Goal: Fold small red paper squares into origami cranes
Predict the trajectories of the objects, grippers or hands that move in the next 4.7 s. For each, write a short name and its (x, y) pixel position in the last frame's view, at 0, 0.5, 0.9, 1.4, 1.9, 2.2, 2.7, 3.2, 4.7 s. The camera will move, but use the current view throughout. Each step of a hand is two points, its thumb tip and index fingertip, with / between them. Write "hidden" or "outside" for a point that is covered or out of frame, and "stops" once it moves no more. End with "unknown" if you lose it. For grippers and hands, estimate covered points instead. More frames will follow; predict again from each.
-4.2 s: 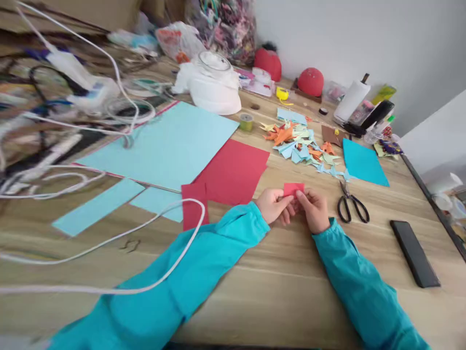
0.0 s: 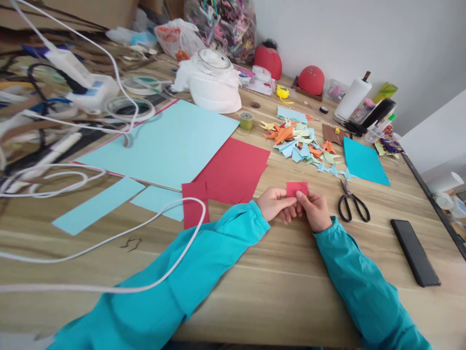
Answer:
left hand: (303, 199)/(298, 208) (305, 202)/(299, 209) (306, 204)/(301, 209) (298, 198)/(295, 202) (294, 189)/(290, 198) (303, 197)/(296, 207) (302, 198)/(292, 208) (299, 193)/(284, 204) (299, 192)/(283, 205)
right hand: (297, 192)/(298, 206) (302, 189)/(300, 205) (303, 188)/(300, 204) (303, 188)/(298, 200) (300, 192)/(299, 206) (297, 198)/(295, 214) (300, 191)/(303, 217) (299, 191)/(303, 215) (300, 191)/(300, 215)

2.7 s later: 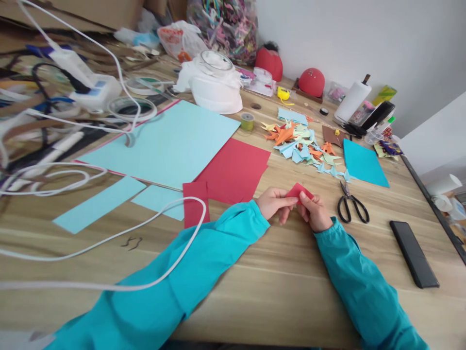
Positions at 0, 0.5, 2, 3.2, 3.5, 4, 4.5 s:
small folded red paper: (299, 192) (300, 190) (298, 190) (300, 190) (300, 188) (299, 202) (297, 196)
left hand: (302, 198)/(292, 208) (299, 193)/(284, 204) (299, 193)/(283, 205) (297, 193)/(287, 194) (300, 194)/(289, 193) (301, 201)/(289, 201) (298, 192)/(293, 191)
right hand: (300, 192)/(303, 218) (299, 192)/(303, 216) (299, 192)/(300, 216) (299, 192)/(297, 211) (301, 191)/(296, 208) (307, 188)/(301, 196) (308, 190)/(297, 194)

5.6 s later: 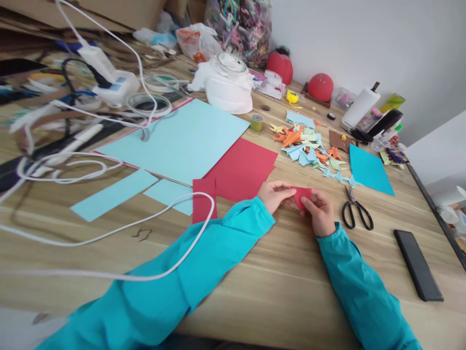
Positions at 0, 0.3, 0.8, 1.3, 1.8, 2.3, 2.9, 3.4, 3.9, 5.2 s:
small folded red paper: (301, 196) (303, 196) (301, 205) (299, 202) (298, 201) (297, 202) (296, 203) stops
left hand: (300, 190)/(295, 189) (300, 191)/(303, 186) (294, 196)/(300, 196) stops
right hand: (302, 198)/(303, 193) (305, 198)/(305, 190) (302, 201)/(299, 194) (303, 201)/(299, 197) (304, 199)/(303, 183) (301, 197)/(295, 199) (301, 197)/(296, 203) stops

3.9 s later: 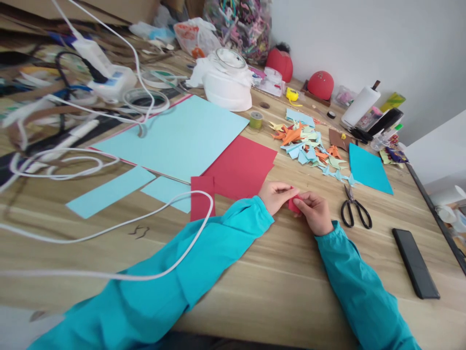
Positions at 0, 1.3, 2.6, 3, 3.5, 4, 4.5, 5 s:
left hand: (301, 190)/(299, 196) (302, 189)/(299, 195) (303, 191)/(298, 196) (302, 193)/(298, 197) (303, 193)/(297, 199) (299, 189)/(295, 201) (299, 187)/(294, 199) (292, 176)/(293, 193)

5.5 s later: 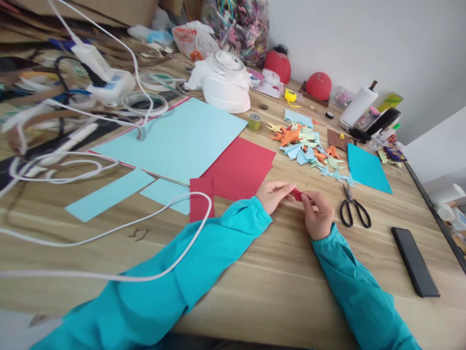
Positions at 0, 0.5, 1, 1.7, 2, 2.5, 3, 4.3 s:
left hand: (298, 185)/(298, 191) (296, 196)/(299, 195) (295, 200)/(295, 197) (294, 198)/(294, 198) (293, 195)/(293, 194) (295, 196)/(296, 197) (293, 195)/(295, 197) (292, 200)/(292, 200)
right hand: (304, 197)/(299, 195) (301, 199)/(296, 196) (295, 200)/(291, 196) (297, 199)/(292, 199) (296, 197)/(296, 195) (294, 200)/(293, 201) (295, 199)/(294, 197) (298, 200)/(290, 199)

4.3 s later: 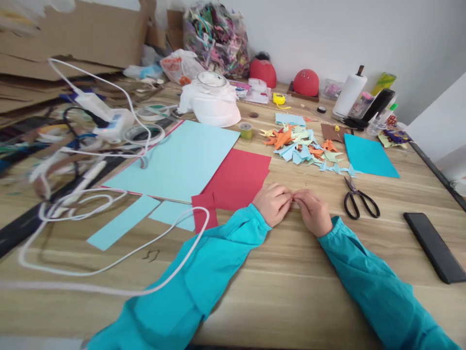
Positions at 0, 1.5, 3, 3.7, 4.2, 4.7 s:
small folded red paper: (293, 195) (296, 195) (300, 196) (304, 195) (301, 188) (301, 193)
right hand: (298, 199)/(291, 200) (305, 191)/(302, 192) (298, 197)/(298, 197) (304, 191)/(310, 186) (297, 199)/(297, 199) (295, 205)/(295, 203)

